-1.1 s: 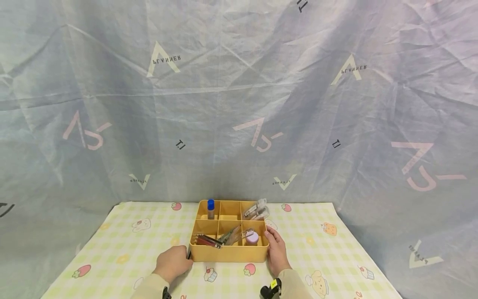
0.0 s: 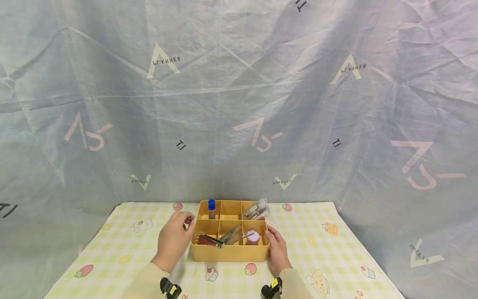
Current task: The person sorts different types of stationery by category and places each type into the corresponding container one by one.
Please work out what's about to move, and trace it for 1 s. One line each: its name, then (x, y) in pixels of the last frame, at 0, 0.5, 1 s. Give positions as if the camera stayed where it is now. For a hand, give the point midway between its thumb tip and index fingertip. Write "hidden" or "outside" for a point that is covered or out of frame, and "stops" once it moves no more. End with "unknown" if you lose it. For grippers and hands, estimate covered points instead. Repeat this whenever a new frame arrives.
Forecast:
black pencil: (187, 223) (205, 233) hidden
left hand: (193, 222) (210, 230) unknown

